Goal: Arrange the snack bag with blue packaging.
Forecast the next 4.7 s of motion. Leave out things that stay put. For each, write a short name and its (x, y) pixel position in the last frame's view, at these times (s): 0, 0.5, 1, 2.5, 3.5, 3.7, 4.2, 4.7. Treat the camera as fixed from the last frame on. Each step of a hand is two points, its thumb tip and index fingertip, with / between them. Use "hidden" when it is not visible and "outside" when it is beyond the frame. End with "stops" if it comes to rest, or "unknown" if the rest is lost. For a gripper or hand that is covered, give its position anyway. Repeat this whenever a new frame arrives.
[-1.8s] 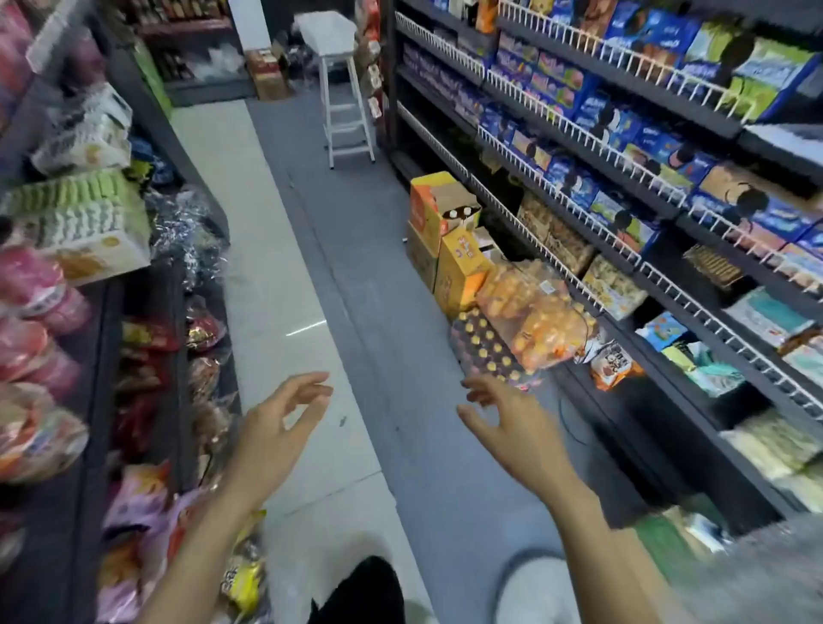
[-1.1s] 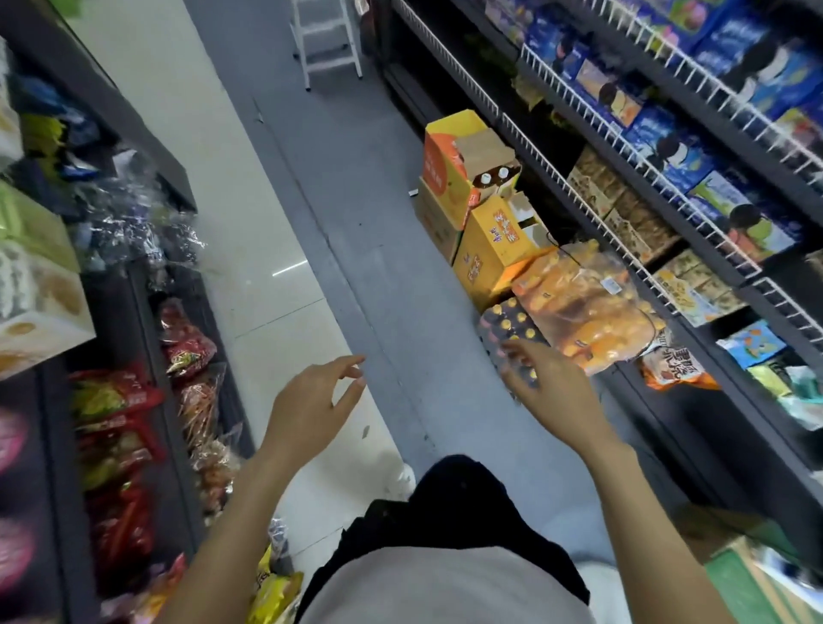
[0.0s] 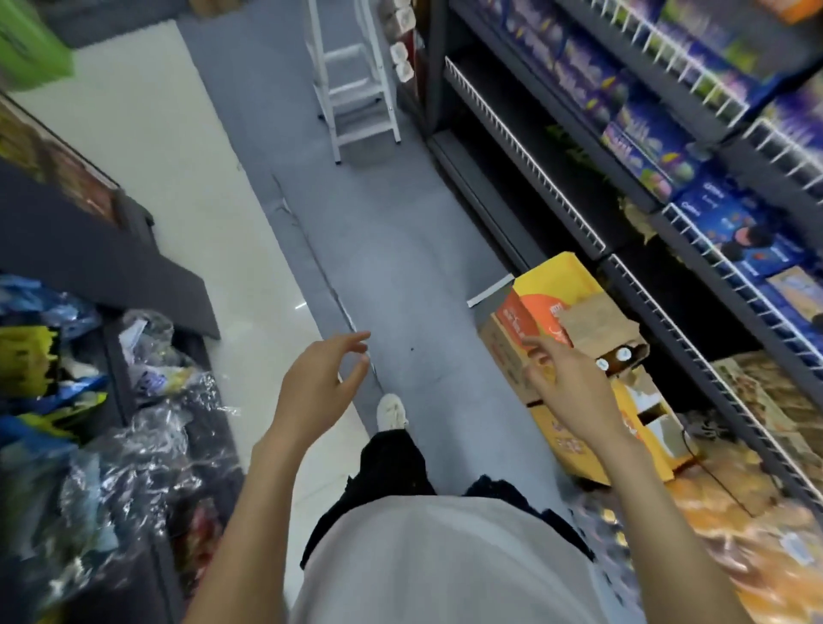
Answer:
left hand: (364, 355)/(368, 332) (356, 135)/(365, 122) outside outside outside outside outside outside
right hand: (525, 362)/(521, 341) (479, 169)/(483, 159) (535, 41)/(540, 35) outside outside outside outside outside

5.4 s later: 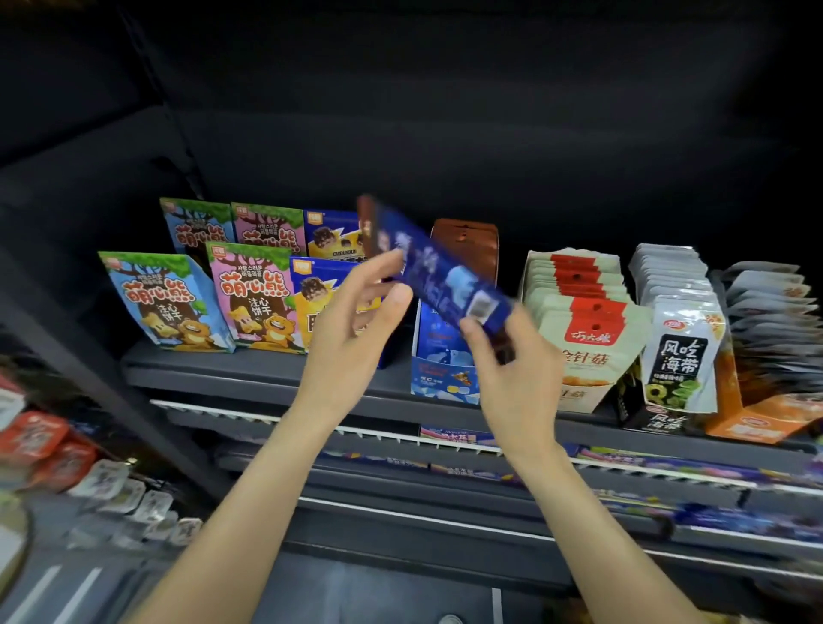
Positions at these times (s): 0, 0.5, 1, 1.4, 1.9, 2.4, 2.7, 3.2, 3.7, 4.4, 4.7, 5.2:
blue snack pouch: (435, 277) (450, 306) (425, 313) (452, 311) (459, 346) stops
blue snack pouch: hidden hidden hidden hidden (461, 303) (455, 311) (458, 312) (467, 262) (558, 255) (528, 279) (526, 271) (492, 222)
left hand: (408, 284)/(409, 254) (320, 255)/(345, 245) (393, 277)/(400, 255) (433, 265)/(444, 249) (440, 332)/(438, 317) (425, 344)/(432, 328) (429, 344)/(434, 328) (432, 331)/(437, 314) (451, 270)/(462, 247) (454, 278)/(457, 259) (438, 260)/(438, 230) (414, 247)/(420, 274)
right hand: (470, 312)/(473, 287) (483, 345)/(506, 311) (492, 367)/(447, 355) (528, 366)/(511, 340) (481, 261)/(469, 250) (455, 286)/(452, 257) (454, 290)/(452, 263) (490, 211)/(482, 206) (587, 212)/(598, 188) (610, 285)/(595, 254) (610, 269)/(592, 248) (560, 212)/(560, 217)

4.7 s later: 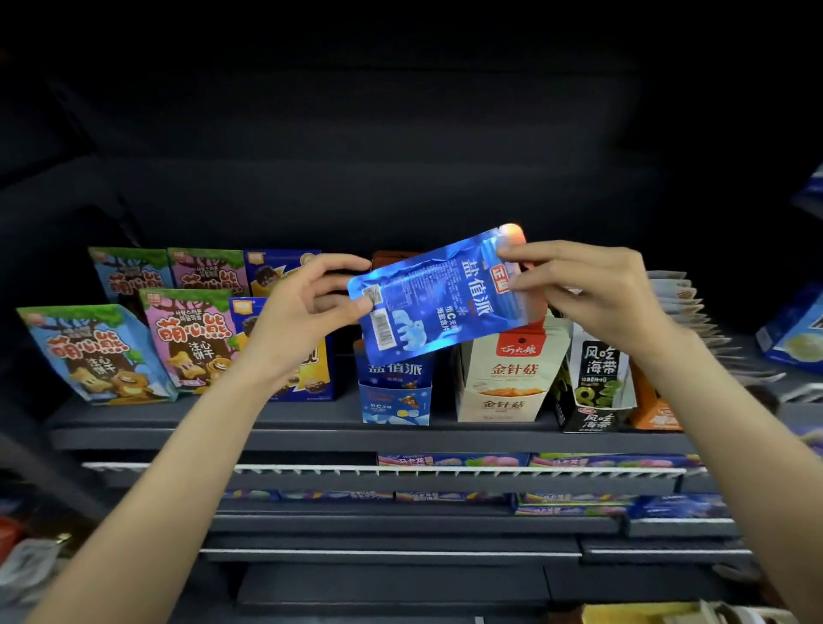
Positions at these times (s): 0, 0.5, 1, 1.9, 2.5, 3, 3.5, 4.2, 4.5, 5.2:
blue snack pouch: (445, 296) (415, 254) (403, 270) hidden hidden hidden hidden hidden hidden hidden
blue snack pouch: (399, 328) (399, 328) (399, 328) (399, 328) (396, 330) (406, 252) (390, 246) (398, 268) (400, 269) (403, 247)
left hand: (368, 292)/(366, 264) (348, 281)/(356, 305) (362, 361)/(371, 350) (366, 365)/(370, 345) (369, 369)/(370, 349) (355, 313)/(333, 307) (297, 255)/(336, 260) (344, 314)/(328, 283) (347, 311)/(344, 284) (349, 283)/(355, 288)
right hand: (520, 288)/(504, 271) (477, 241)/(478, 245) (436, 229)/(439, 218) (417, 292)/(405, 289) (396, 319)/(392, 302) (443, 208)/(446, 205) (465, 233)/(454, 220) (502, 273)/(479, 250) (481, 242)/(479, 236) (464, 197)/(463, 197)

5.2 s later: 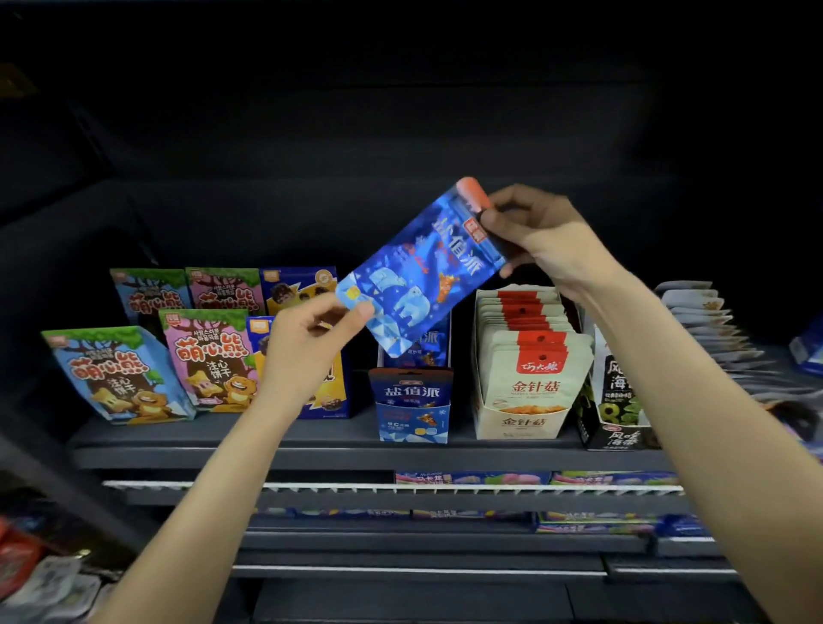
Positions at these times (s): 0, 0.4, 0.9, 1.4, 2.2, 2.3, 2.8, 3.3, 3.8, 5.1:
blue snack pouch: (422, 268) (431, 294) (410, 371) hidden hidden hidden hidden hidden hidden hidden
blue snack pouch: (424, 349) (424, 349) (424, 349) (410, 340) (437, 237) (428, 238) (408, 265) (434, 298) (439, 277) (410, 331)
left hand: (366, 303)/(372, 307) (392, 384)/(401, 369) (384, 381)/(389, 376) (394, 380)/(399, 366) (439, 299)/(412, 275) (426, 286)/(412, 273) (374, 282)/(376, 281) (399, 309)/(396, 310) (402, 264)/(414, 266) (372, 310)/(378, 308)
right hand: (481, 213)/(480, 213) (460, 241)/(451, 234) (387, 359)/(380, 354) (424, 307)/(421, 290) (452, 225)/(458, 225) (455, 218)/(458, 218) (474, 288)/(473, 265) (476, 322)/(479, 300) (479, 304)/(469, 282) (490, 306)/(482, 295)

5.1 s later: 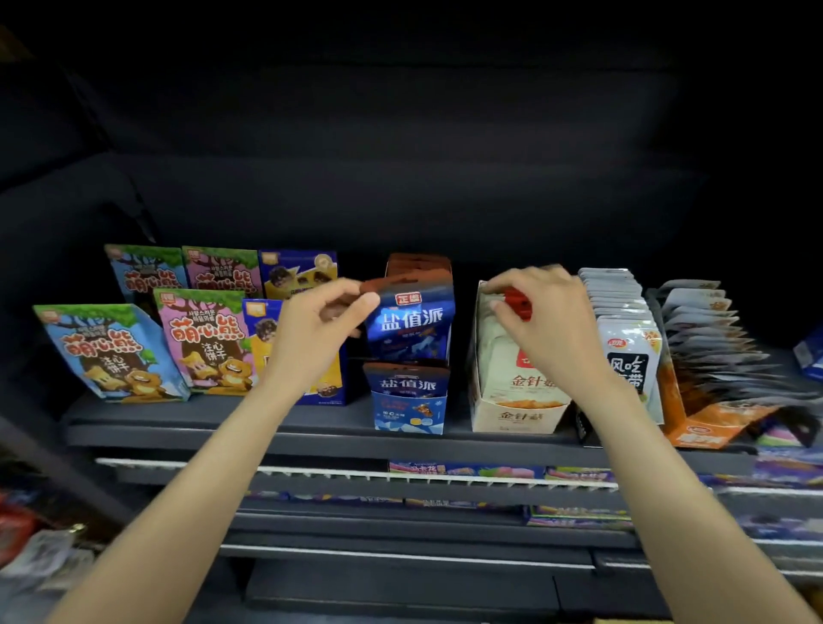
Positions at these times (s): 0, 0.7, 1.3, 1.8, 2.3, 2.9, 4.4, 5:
blue snack pouch: (409, 319) (414, 358) hidden hidden hidden hidden hidden hidden
blue snack pouch: (420, 324) (420, 324) (405, 336) (403, 249) (401, 286) (409, 301) (394, 310) hidden
left hand: (371, 296)/(377, 295) (385, 353)/(385, 356) (398, 382)/(414, 363) (389, 299)/(363, 259) (339, 286)/(345, 270) (345, 299)/(350, 302) (379, 376)/(393, 360) (394, 371)/(396, 363)
right hand: (493, 298)/(485, 286) (436, 292)/(426, 282) (423, 320)/(421, 302) (471, 223)/(478, 214) (498, 268)/(488, 251) (514, 265)/(500, 241) (444, 265)/(439, 259) (428, 280)/(419, 273)

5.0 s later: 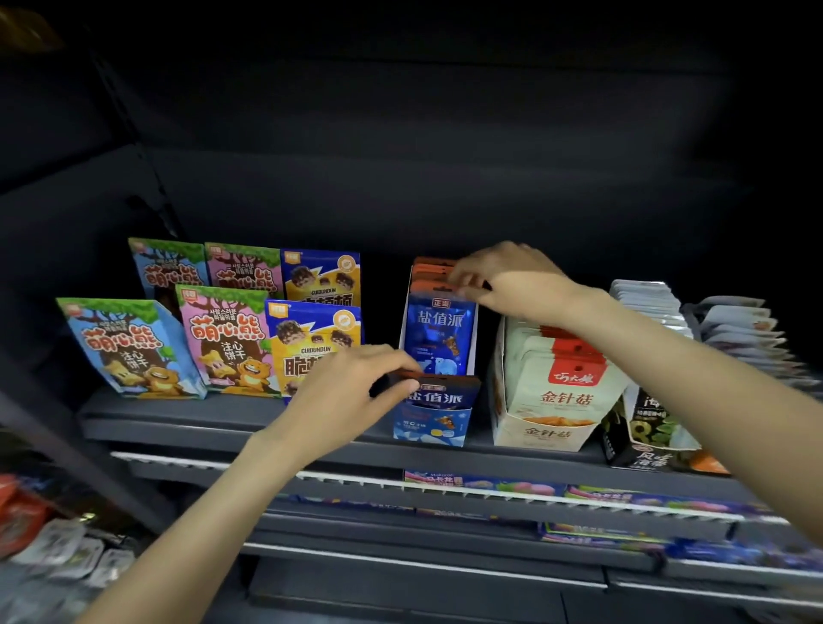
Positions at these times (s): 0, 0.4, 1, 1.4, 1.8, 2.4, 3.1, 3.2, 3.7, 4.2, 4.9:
blue snack pouch: (438, 333) (440, 338) (477, 288) (532, 234) (526, 249) (556, 255) (551, 243) (534, 254) (461, 333) (441, 369) hidden
left hand: (420, 382)/(421, 373) (422, 383)/(418, 374) (399, 316)/(391, 297) (400, 285)/(405, 271) (392, 284)/(399, 268) (404, 307)/(410, 266) (411, 292)/(420, 289) (414, 297)/(420, 300) (415, 387)/(411, 365) (408, 376)/(402, 344) (416, 371)/(414, 371)
right hand: (456, 287)/(446, 279) (441, 300)/(438, 282) (481, 236)/(477, 229) (539, 227)/(545, 223) (550, 255)/(541, 257) (548, 264)/(556, 235) (550, 221)/(557, 218) (545, 224)/(552, 224) (472, 277)/(475, 268) (431, 338)/(427, 341) (461, 284)/(456, 269)

